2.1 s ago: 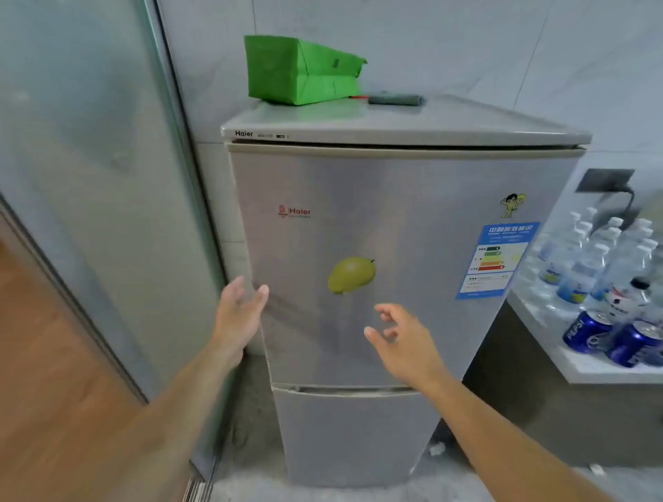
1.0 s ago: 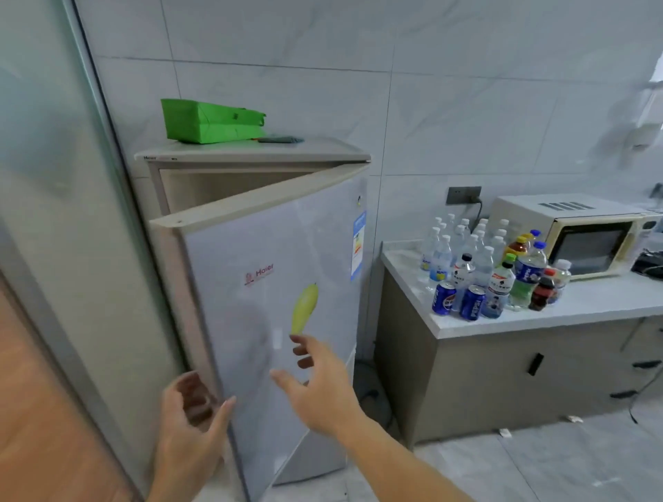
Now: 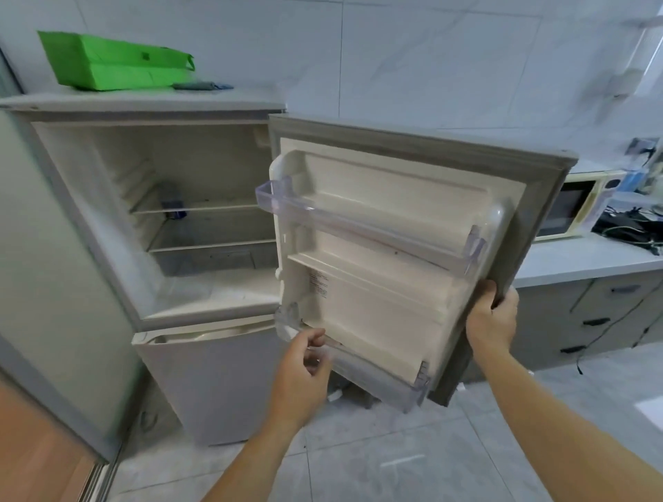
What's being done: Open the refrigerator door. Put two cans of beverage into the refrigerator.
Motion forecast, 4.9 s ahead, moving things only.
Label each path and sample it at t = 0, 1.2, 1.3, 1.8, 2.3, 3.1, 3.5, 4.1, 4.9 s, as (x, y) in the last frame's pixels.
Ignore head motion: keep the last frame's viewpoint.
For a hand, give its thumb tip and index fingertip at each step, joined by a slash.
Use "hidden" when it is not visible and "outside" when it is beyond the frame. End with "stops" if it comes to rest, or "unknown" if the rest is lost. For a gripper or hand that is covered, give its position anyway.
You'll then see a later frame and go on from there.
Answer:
silver upper refrigerator door: (388, 259) (436, 217) (421, 215) (407, 205) (404, 214) (413, 235) (388, 251) stops
blue Pepsi can: (393, 262) (393, 262) (393, 262) (393, 262) (393, 262) (393, 262) (393, 262) (393, 262) (436, 336)
blue Pepsi can: (422, 268) (422, 268) (422, 268) (422, 268) (422, 268) (419, 267) (405, 273) (403, 278) (411, 308)
left hand: (329, 352)/(326, 333) (490, 295)/(490, 287) (490, 292)/(486, 283) (490, 274)/(474, 257) (492, 267)/(470, 255) (481, 296)/(467, 288) (429, 266)/(410, 253) (410, 261)/(386, 256) (458, 322)/(420, 324)
right hand: (493, 284)/(494, 284) (494, 253)/(489, 252) (491, 247)/(487, 249) (480, 228)/(474, 227) (497, 249)/(492, 246) (459, 258)/(446, 251) (439, 265)/(423, 248) (423, 270)/(417, 251) (447, 300)/(435, 278)

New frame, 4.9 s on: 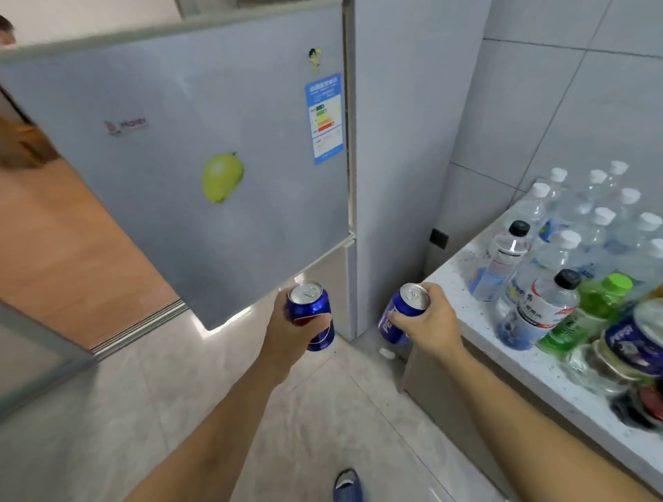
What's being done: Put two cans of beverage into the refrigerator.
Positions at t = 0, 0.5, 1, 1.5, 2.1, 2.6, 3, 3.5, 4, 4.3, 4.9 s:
silver upper refrigerator door: (212, 171) (217, 159) (225, 152) (253, 192) (382, 212) (443, 199) (460, 213) stops
blue Pepsi can: (310, 315) (141, 234) (137, 219) (161, 307) (251, 346) (280, 292) (286, 273) (270, 259) (233, 200) (245, 177) (291, 148)
blue Pepsi can: (403, 313) (254, 280) (189, 235) (188, 327) (316, 385) (406, 343) (332, 310) (309, 270) (246, 189) (245, 156) (303, 117)
left hand: (328, 323)/(306, 291) (153, 236)/(124, 217) (139, 220)/(119, 188) (144, 326)/(151, 259) (238, 375)/(248, 314) (270, 305)/(277, 270) (279, 278)/(284, 252) (268, 258)/(267, 238) (226, 188)/(227, 178) (231, 162)/(234, 155) (277, 130)/(278, 121)
right hand: (389, 318)/(411, 290) (244, 283)/(265, 255) (187, 238)/(208, 217) (189, 328)/(213, 297) (312, 367)/(361, 352) (407, 328)/(448, 333) (328, 310)/(363, 300) (301, 278)/(330, 264) (246, 197)/(267, 182) (248, 165)/(268, 154) (304, 122)/(320, 114)

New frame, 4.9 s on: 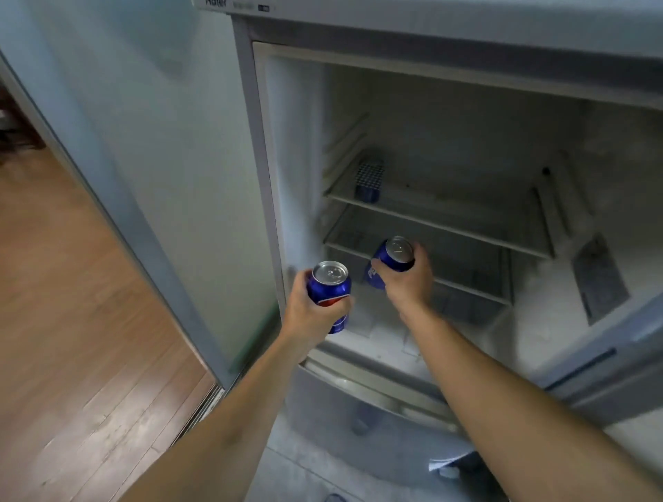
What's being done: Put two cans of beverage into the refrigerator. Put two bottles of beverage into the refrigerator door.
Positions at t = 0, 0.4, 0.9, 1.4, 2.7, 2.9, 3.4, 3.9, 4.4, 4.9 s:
blue Pepsi can: (329, 295) (332, 277) (335, 270) (345, 261) (354, 215) (354, 215) (354, 215) hidden hidden hidden
blue Pepsi can: (390, 262) (361, 224) (356, 198) (353, 187) hidden hidden hidden hidden hidden hidden
left hand: (355, 304)/(327, 272) (345, 273)/(321, 246) (349, 265)/(323, 234) (357, 261)/(338, 238) (284, 307)/(289, 295) (310, 334)/(314, 324) (410, 490)/(421, 477) outside outside outside
right hand: (371, 260)/(400, 241) (350, 220)/(372, 208) (364, 201)/(367, 202) (352, 246)/(349, 230) (361, 242)/(354, 245) (385, 301)/(379, 299) outside unknown

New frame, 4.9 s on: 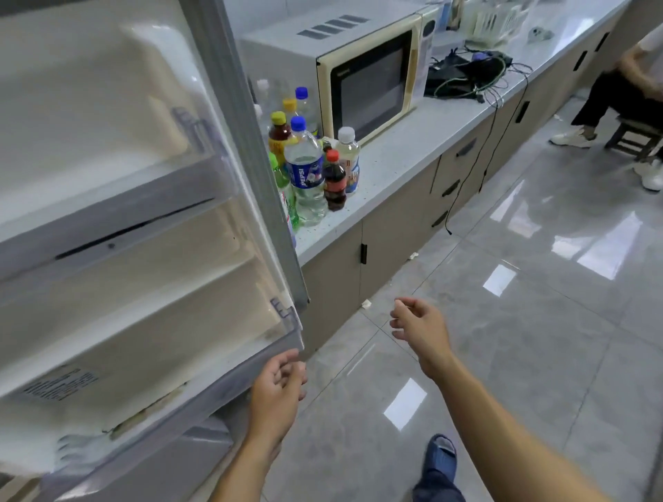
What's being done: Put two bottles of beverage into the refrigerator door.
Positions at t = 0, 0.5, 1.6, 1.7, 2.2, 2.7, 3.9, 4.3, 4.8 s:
small cola bottle with red cap: (334, 181) (334, 181) (338, 176) (339, 182) (339, 189) (340, 212) (335, 351) (190, 466) (62, 444)
small green bottle with yellow cap: hidden (321, 152) (321, 152) (321, 152) (321, 152) (325, 167) (370, 287) (287, 359) (134, 403)
pale drink bottle with wide white cap: (348, 160) (348, 160) (343, 168) (347, 167) (364, 169) (364, 159) stops
left hand: (300, 365)/(298, 353) (331, 262)/(322, 249) (350, 162)/(332, 140) (347, 162)/(330, 140) (346, 171)/(338, 162) (347, 191)/(339, 182) (346, 336)/(336, 324) (180, 477)/(158, 470) (20, 468)/outside
right hand: (399, 302)/(395, 301) (385, 219)/(380, 219) (339, 145)/(337, 130) (346, 140)/(344, 128) (345, 129)/(341, 117) (315, 160)/(313, 147) (368, 275)/(378, 264) (289, 343)/(296, 325) (113, 415)/(111, 391)

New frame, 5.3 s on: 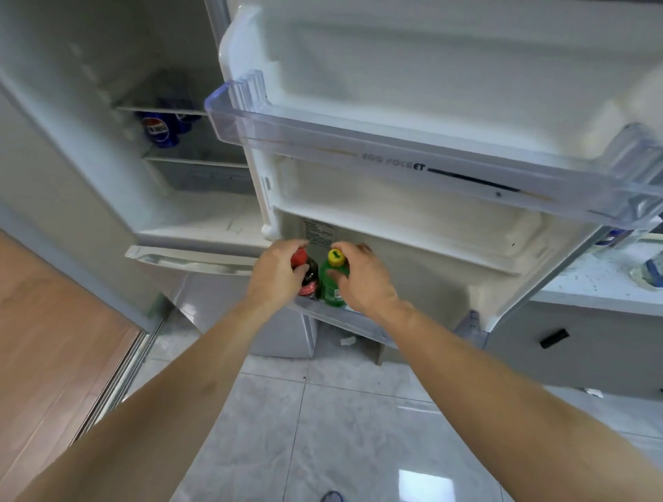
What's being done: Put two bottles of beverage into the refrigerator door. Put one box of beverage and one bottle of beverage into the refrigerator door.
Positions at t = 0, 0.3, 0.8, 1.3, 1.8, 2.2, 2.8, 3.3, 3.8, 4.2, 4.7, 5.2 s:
pale drink bottle with wide white cap: (651, 271) (651, 271) (651, 271) (651, 271) (651, 271) (651, 271) (661, 265) (660, 270) (634, 344) (574, 440) (487, 321) (432, 299)
small white and brown drink carton: (625, 230) (625, 230) (625, 230) (625, 230) (625, 230) (625, 230) (620, 229) (638, 270) (631, 396) outside (412, 407) (378, 272)
left hand: (307, 266)/(306, 240) (318, 266)/(306, 242) (455, 348)/(460, 342) (587, 380)/(593, 373) (655, 294)/(626, 273) (644, 257)/(603, 234) (643, 242)/(611, 224) outside/(628, 266) (660, 390)/(607, 376) outside (421, 396)/(410, 382) (391, 270)/(372, 248)
right hand: (327, 271)/(333, 247) (368, 288)/(373, 265) (587, 383)/(594, 377) outside outside outside outside outside outside outside/(623, 457) (489, 356)/(517, 301) (424, 320)/(444, 284)

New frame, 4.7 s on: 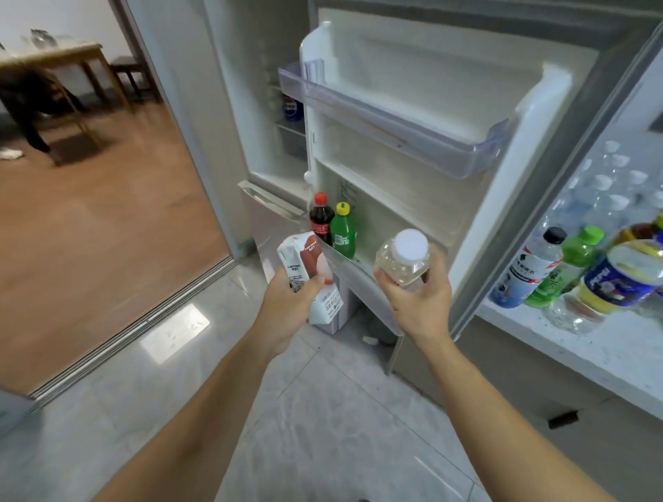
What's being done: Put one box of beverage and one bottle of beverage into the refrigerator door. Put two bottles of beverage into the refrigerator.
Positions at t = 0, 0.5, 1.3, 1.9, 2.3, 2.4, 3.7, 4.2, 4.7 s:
small white and brown drink carton: (311, 276) (348, 208) (363, 244) (362, 241) (362, 241) (362, 241) (362, 241) (362, 241) hidden
large clear Pepsi bottle with blue cap: (613, 282) (613, 282) (613, 282) (613, 282) (613, 282) (613, 282) (613, 282) (625, 285) outside
iced tea bottle with yellow cap and label: (646, 239) (646, 239) (646, 239) (646, 239) (646, 239) (646, 239) (646, 239) (646, 239) (639, 263)
left hand: (322, 277)/(321, 267) (360, 214)/(354, 193) (360, 241)/(375, 227) (369, 229)/(379, 210) (389, 255)/(396, 244) (401, 267)/(410, 254) (560, 272)/(551, 249) (597, 251)/(586, 227) outside
right hand: (376, 270)/(411, 241) (376, 267)/(403, 247) (392, 271)/(418, 251) (394, 267)/(427, 242) (443, 296)/(452, 283) (463, 311)/(471, 298) (649, 263)/outside outside outside

